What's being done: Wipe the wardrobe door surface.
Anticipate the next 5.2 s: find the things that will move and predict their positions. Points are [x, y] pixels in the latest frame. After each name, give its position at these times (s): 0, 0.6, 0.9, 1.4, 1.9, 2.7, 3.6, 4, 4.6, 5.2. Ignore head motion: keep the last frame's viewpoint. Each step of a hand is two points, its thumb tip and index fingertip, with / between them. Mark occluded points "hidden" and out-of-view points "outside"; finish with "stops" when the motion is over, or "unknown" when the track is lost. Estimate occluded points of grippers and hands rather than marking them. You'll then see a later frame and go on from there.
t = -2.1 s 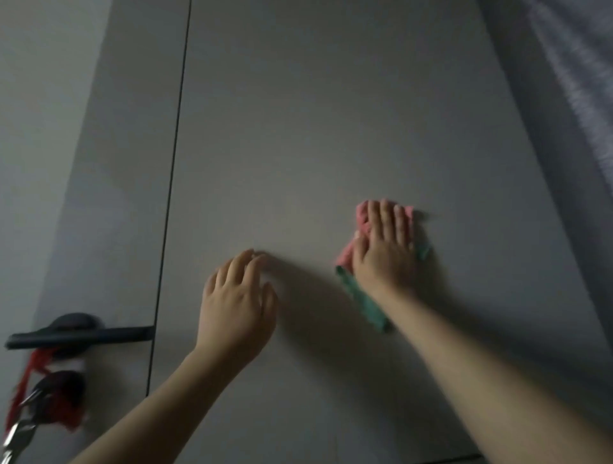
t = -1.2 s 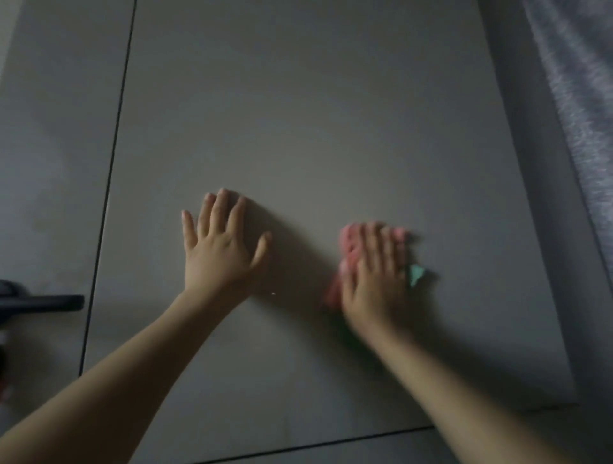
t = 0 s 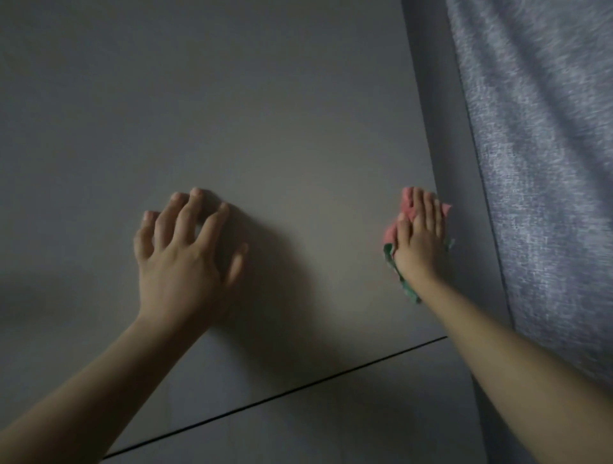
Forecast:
pink and green cleaning cloth: [412, 239] [297, 296] [304, 283] [150, 390] [231, 371] [300, 391] [410, 343] [357, 373] [283, 303] [90, 457]
left hand: [243, 246]/[220, 208] [147, 239]/[148, 196] [8, 267]/outside [7, 263]/outside [10, 263]/outside [201, 301]/[186, 257] [256, 304]/[210, 258] [253, 310]/[210, 260] [68, 314]/[60, 257] outside
right hand: [408, 214]/[422, 194] [278, 282]/[279, 241] [284, 255]/[301, 219] [118, 388]/[101, 338] [205, 365]/[200, 317] [282, 362]/[276, 320] [404, 331]/[416, 304] [337, 362]/[347, 321] [262, 286]/[296, 255] outside/[10, 440]

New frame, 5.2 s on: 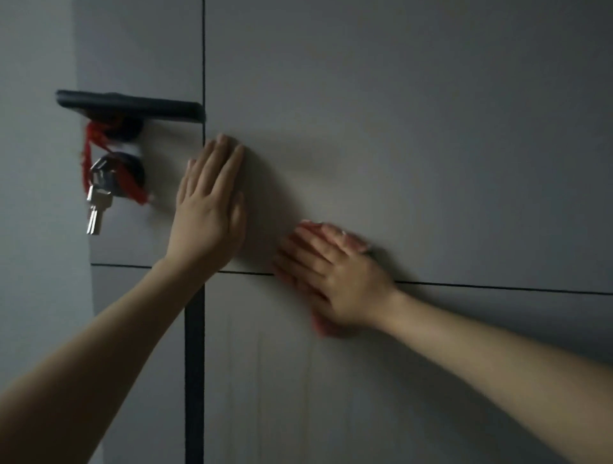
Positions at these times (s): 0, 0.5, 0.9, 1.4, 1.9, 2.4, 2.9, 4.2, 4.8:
pink and green cleaning cloth: [324, 276] [246, 276] [256, 370] [292, 352] [345, 317] [281, 335] [253, 399] outside outside
left hand: [240, 188]/[235, 144] [153, 311]/[133, 270] [146, 419]/[127, 371] [165, 417]/[136, 378] [185, 403]/[138, 378] [175, 424]/[144, 380] outside/[144, 409] outside/[140, 443] outside/[139, 445]
right hand: [301, 279]/[281, 249] [218, 273]/[192, 234] [233, 363]/[205, 335] [272, 337]/[252, 301] [324, 298]/[321, 254] [259, 319]/[259, 276] [232, 383]/[216, 346] outside outside

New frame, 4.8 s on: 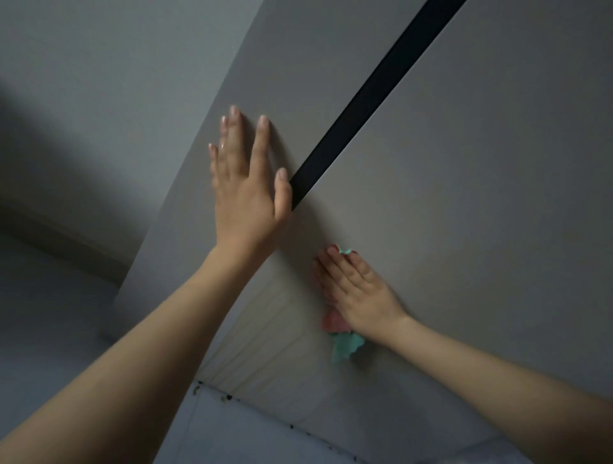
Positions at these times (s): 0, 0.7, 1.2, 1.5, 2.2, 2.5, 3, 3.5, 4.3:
pink and green cleaning cloth: [340, 301] [337, 316] [411, 285] [464, 275] [495, 267] [579, 277] [542, 321] [479, 353] [470, 357]
left hand: [279, 169]/[259, 117] [293, 194]/[260, 144] [318, 183]/[269, 146] [355, 179]/[319, 124] [447, 222]/[439, 162] [456, 228]/[442, 167] [471, 283]/[471, 230] [441, 294]/[450, 245] [400, 297]/[404, 253]
right hand: [331, 283]/[316, 256] [311, 300]/[310, 266] [397, 259]/[445, 240] [469, 251]/[520, 243] [492, 246]/[526, 211] [583, 252]/outside [553, 308]/[589, 300] [477, 337]/[514, 326] [471, 339]/[503, 325]

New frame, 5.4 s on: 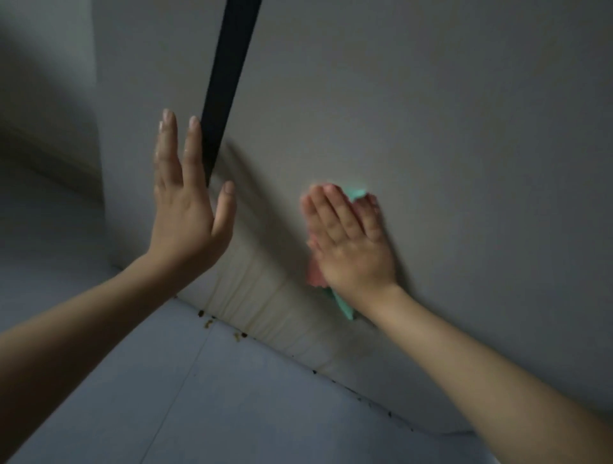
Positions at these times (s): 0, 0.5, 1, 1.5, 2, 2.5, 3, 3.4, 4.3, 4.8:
pink and green cleaning cloth: [337, 247] [254, 216] [218, 209] [195, 213] [237, 275] [245, 299] [282, 323] [270, 325] [297, 345] [273, 332]
left hand: [230, 177]/[190, 116] [174, 179]/[140, 122] [151, 188]/[137, 122] [137, 217]/[127, 155] [159, 224]/[128, 158] [159, 223]/[127, 158] [161, 222]/[125, 158] stops
right hand: [310, 229]/[307, 189] [233, 204]/[208, 157] [202, 203]/[176, 162] [186, 230]/[159, 196] [230, 292]/[192, 268] [239, 323]/[201, 288] [273, 332]/[231, 317] [261, 332]/[220, 326] [278, 343]/[247, 343] [255, 336]/[221, 325]

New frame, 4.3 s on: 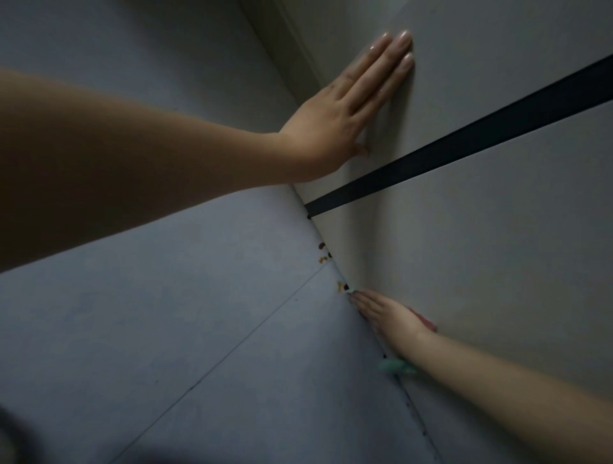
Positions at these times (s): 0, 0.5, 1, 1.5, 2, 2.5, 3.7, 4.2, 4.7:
pink and green cleaning cloth: [393, 333] [382, 310] [377, 302] [418, 366] [414, 360] [410, 367] [430, 406] [446, 422] [455, 404]
left hand: [367, 149]/[388, 53] [371, 147]/[385, 51] [366, 152]/[389, 54] [370, 157]/[373, 98] [444, 266]/[413, 210] [430, 328]/[421, 284] [414, 311]/[413, 267] [474, 362]/[462, 311] [471, 354]/[458, 308]
right hand: [373, 317]/[345, 298] [361, 301]/[337, 271] [363, 294]/[334, 270] [395, 354]/[367, 332] [389, 346]/[372, 314] [387, 350]/[374, 318] [410, 404]/[386, 377] [424, 419]/[409, 388] [429, 403]/[419, 372]

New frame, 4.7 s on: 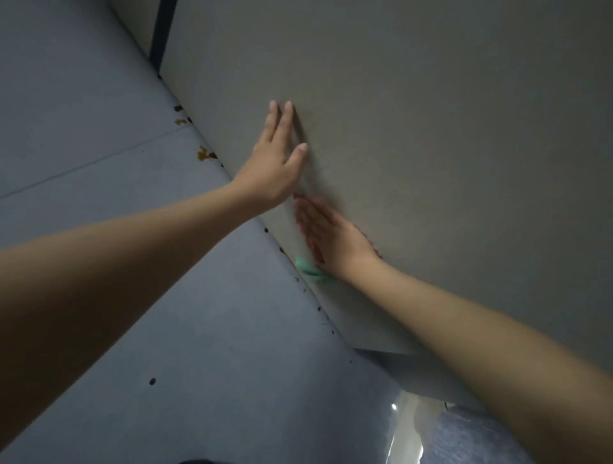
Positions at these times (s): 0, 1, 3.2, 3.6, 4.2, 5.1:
pink and green cleaning cloth: [324, 241] [358, 224] [333, 276] [312, 264] [382, 343] [202, 148]
left hand: [302, 142]/[286, 100] [276, 116]/[253, 76] [305, 164]/[294, 137] [301, 161]/[290, 136] [307, 164]/[296, 140] [169, 87]/[190, 101]
right hand: [301, 248]/[285, 213] [361, 235]/[354, 200] [336, 290]/[330, 259] [292, 265]/[287, 226] [365, 346]/[347, 324] [198, 140]/[202, 124]

